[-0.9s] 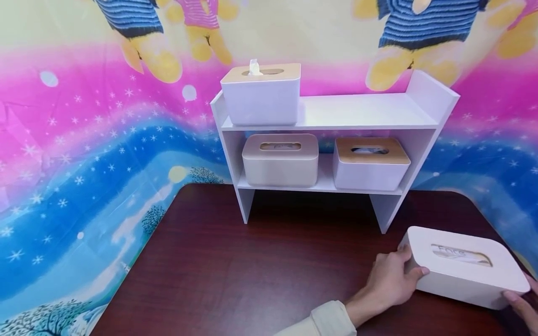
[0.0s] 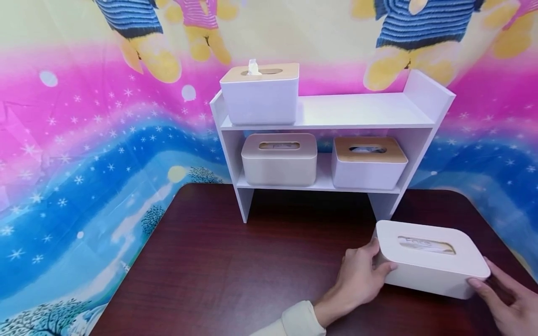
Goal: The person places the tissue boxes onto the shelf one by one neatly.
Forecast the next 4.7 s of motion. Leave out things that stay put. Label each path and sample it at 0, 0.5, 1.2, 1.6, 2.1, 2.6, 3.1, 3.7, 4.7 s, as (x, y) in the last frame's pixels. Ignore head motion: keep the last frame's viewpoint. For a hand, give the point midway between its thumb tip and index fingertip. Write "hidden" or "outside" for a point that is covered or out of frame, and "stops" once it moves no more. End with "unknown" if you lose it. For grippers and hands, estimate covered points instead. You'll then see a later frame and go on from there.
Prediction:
cream tissue box with white lid: (429, 259) (400, 251) (365, 241) (353, 238) (347, 229) (350, 219) (358, 198) (371, 168) (378, 114)
left hand: (397, 251) (370, 246) (333, 238) (320, 236) (312, 228) (312, 216) (314, 196) (317, 161) (316, 102)
right hand: (487, 263) (453, 256) (410, 244) (395, 240) (390, 232) (397, 221) (414, 200) (436, 163) (452, 99)

